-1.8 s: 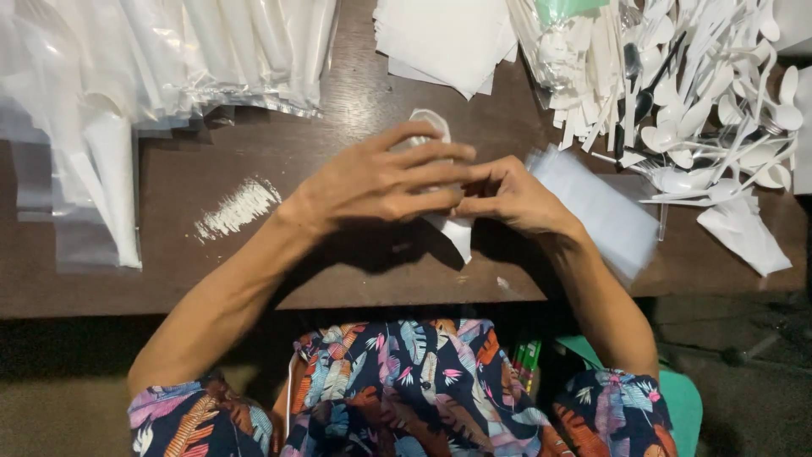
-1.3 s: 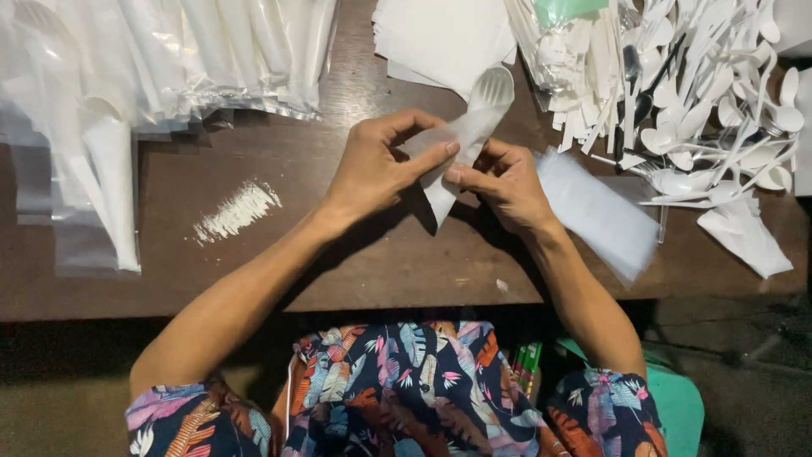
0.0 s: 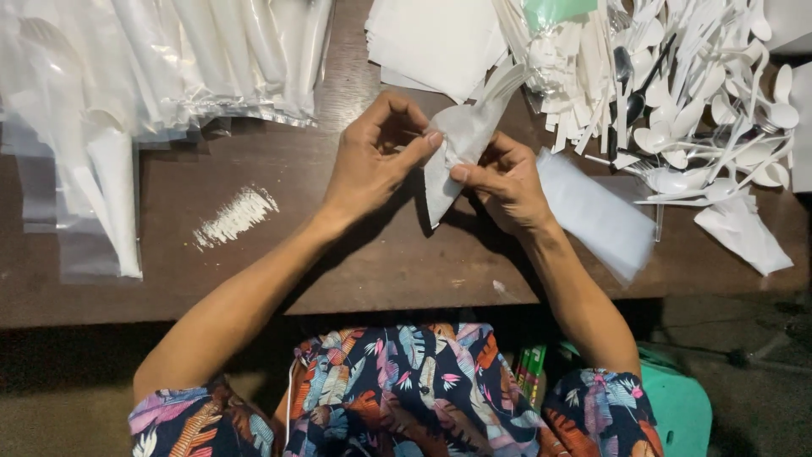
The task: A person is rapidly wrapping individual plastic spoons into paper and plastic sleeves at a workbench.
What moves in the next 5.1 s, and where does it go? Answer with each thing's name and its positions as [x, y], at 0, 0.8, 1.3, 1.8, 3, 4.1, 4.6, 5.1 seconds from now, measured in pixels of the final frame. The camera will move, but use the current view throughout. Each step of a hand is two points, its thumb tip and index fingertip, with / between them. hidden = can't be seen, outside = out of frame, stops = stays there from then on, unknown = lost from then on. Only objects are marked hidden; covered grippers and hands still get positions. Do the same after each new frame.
napkin-wrapped plastic cutlery set: [467, 140] [451, 136] [424, 136] [433, 190] [442, 174] [420, 171] stops
left hand: [434, 139]/[420, 125] [459, 159]/[454, 134] [434, 139]/[422, 109] [454, 206]/[433, 116] [436, 199]/[443, 194] [412, 176]/[414, 169] [412, 177]/[403, 160] [438, 156]/[433, 142]
right hand: [449, 171]/[462, 146] [439, 178]/[478, 129] [441, 171]/[454, 160] [447, 175]/[449, 148] [468, 157]/[475, 146] [455, 148]/[463, 136] [453, 142]/[473, 120] [564, 189]/[576, 159]

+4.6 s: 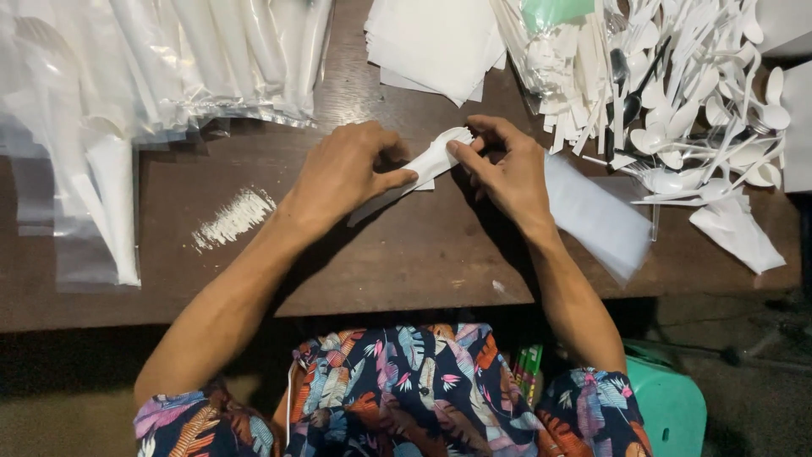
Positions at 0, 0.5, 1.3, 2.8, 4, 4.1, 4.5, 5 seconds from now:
clear plastic sleeve: hidden [576, 207] [453, 158] [387, 162] [402, 93] [407, 103] [429, 95] [445, 96]
left hand: [410, 180]/[402, 163] [437, 159]/[432, 145] [444, 137]/[431, 93] [420, 136]/[421, 137] [415, 120]/[429, 124] [423, 141]/[420, 133] [427, 143]/[408, 149] [439, 140]/[429, 135]
right hand: [452, 145]/[471, 123] [561, 191]/[572, 161] [473, 173]/[488, 64] [463, 134]/[459, 119] [456, 127]/[452, 126] [456, 124]/[450, 126] [439, 142]/[445, 132] [446, 133]/[451, 123]

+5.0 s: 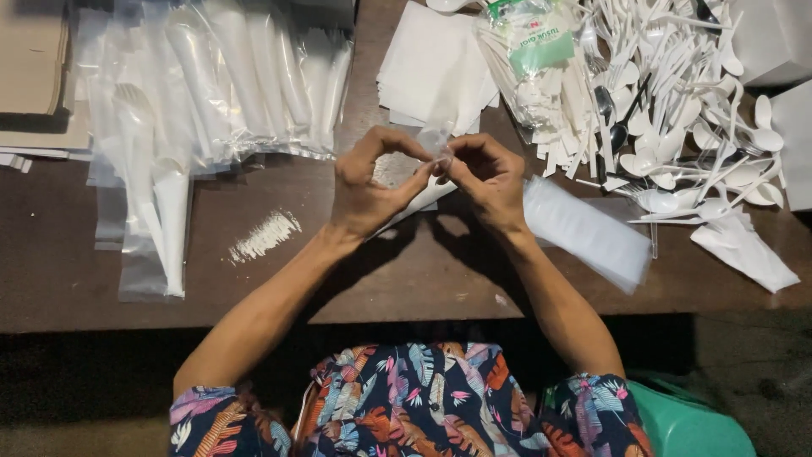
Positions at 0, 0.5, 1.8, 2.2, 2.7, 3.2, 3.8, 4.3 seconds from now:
napkin-wrapped plastic cutlery set: [416, 201] [416, 201] [409, 205] [464, 168] [465, 159] [459, 173] [446, 138] [407, 152]
clear plastic sleeve: [439, 124] [414, 176] [357, 152] [356, 147] [367, 168] [391, 197] [379, 201] [366, 186]
left hand: [435, 160]/[424, 155] [454, 208]/[443, 163] [387, 153]/[373, 125] [386, 151]/[370, 124] [413, 168]/[407, 135] [429, 192]/[432, 150] [417, 167]/[417, 144] [416, 160]/[407, 129]
right hand: [443, 156]/[447, 148] [451, 157]/[460, 147] [434, 204]/[418, 196] [489, 178]/[478, 165] [483, 182]/[475, 158] [463, 189]/[464, 162] [485, 131]/[485, 104] [434, 157]/[434, 137]

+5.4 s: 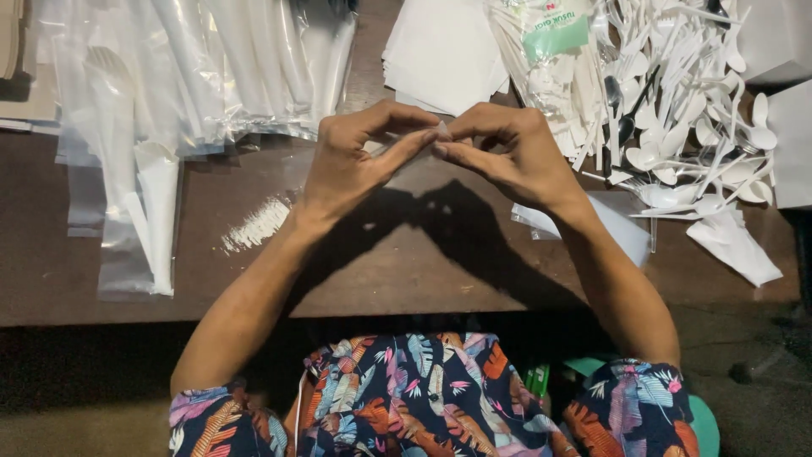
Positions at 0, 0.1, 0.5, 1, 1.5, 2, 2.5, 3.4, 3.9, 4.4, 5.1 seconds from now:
napkin-wrapped plastic cutlery set: [381, 155] [381, 155] [403, 172] [404, 189] [405, 193] [403, 196] [403, 199] [417, 201] [423, 199] [438, 184] [483, 152]
clear plastic sleeve: [362, 163] [362, 162] [398, 174] [399, 188] [403, 192] [403, 193] [403, 195] [415, 196] [416, 196] [432, 183] [478, 150]
paper-wrapped toothpick: hidden hidden hidden hidden hidden [576, 143] [609, 127] [519, 146] [438, 157] [414, 174] [462, 141]
left hand: [429, 139]/[435, 127] [422, 138]/[428, 127] [422, 186]/[418, 107] [421, 185]/[413, 154] [422, 189]/[413, 169] [422, 171]/[418, 155] [423, 171]/[423, 156] [426, 170]/[426, 151] [430, 169]/[433, 148] [434, 156]/[436, 137] [443, 191]/[436, 173]
right hand: [440, 154]/[435, 145] [440, 153]/[435, 141] [458, 140]/[448, 127] [451, 152]/[460, 148] [459, 140]/[465, 148] [568, 146]/[575, 139] [611, 126]/[615, 116] [554, 132]/[569, 122] [460, 141]/[465, 126] [491, 103]/[465, 95] [515, 98]/[548, 51]

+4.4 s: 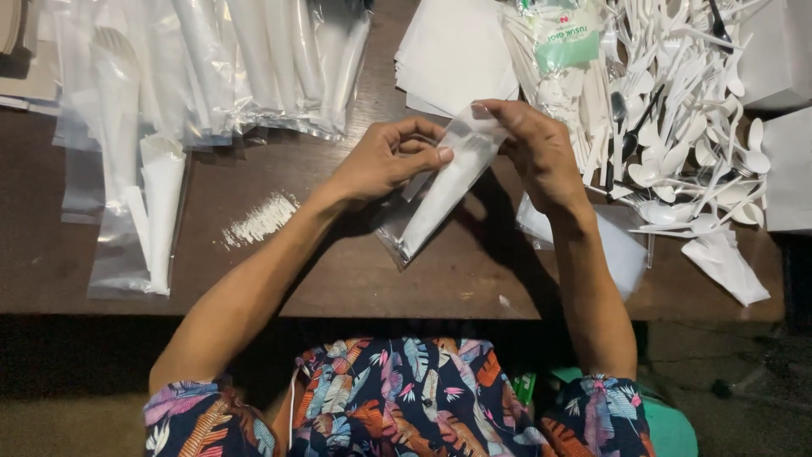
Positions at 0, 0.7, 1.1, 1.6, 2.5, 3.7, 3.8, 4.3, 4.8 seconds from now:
napkin-wrapped plastic cutlery set: [448, 187] [496, 157] [496, 150] [328, 171] [156, 207] [204, 225] stops
clear plastic sleeve: [443, 185] [491, 155] [491, 150] [325, 171] [152, 208] [200, 226] stops
paper-wrapped toothpick: [425, 175] [476, 144] [458, 142] [307, 180] hidden hidden hidden hidden hidden
white paper napkin: hidden hidden hidden hidden hidden hidden hidden [485, 57] [482, 81]
left hand: [447, 158]/[448, 139] [454, 194]/[447, 176] [426, 180]/[420, 157] [293, 250]/[284, 250] [197, 252]/[162, 202] [569, 139]/[578, 111] [569, 127]/[571, 111] [485, 123]/[479, 110] [493, 110]/[484, 108]
right hand: [508, 108]/[480, 99] [532, 105]/[569, 60] [563, 98]/[590, 63] [327, 118]/[328, 78] [187, 217]/[176, 184] [626, 139]/[631, 135] [612, 147]/[625, 135] [567, 133]/[575, 116] [492, 129]/[497, 77]

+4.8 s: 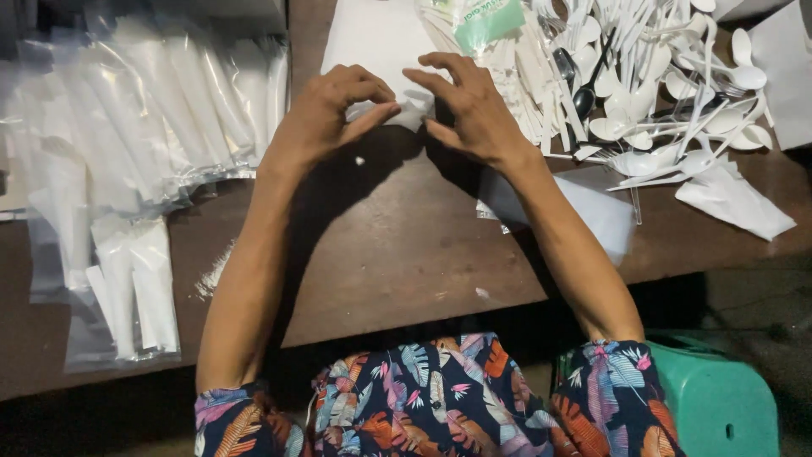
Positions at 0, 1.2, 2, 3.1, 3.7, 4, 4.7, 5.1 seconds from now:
white paper napkin: [387, 83] [405, 220] [405, 220] [405, 220] [405, 220] [405, 220] [399, 194] [401, 187]
white plastic fork: hidden hidden hidden [518, 47] [472, 145] [407, 197] [399, 193] [400, 165]
white plastic spoon: hidden hidden hidden [786, 0] [475, 152] [405, 201] [397, 197] [401, 174]
left hand: [397, 110]/[390, 110] [444, 229]/[440, 141] [557, 29]/[559, 23] [469, 19]/[463, 23] [432, 119]/[416, 119] [376, 172]/[372, 151] [366, 166]/[366, 149] [372, 141]/[367, 126]
right hand: [424, 122]/[407, 73] [498, 160]/[505, 125] [675, 40]/[670, 23] [785, 9]/outside [507, 157]/[511, 146] [471, 222]/[448, 206] [443, 166]/[443, 159] [433, 151]/[433, 148]

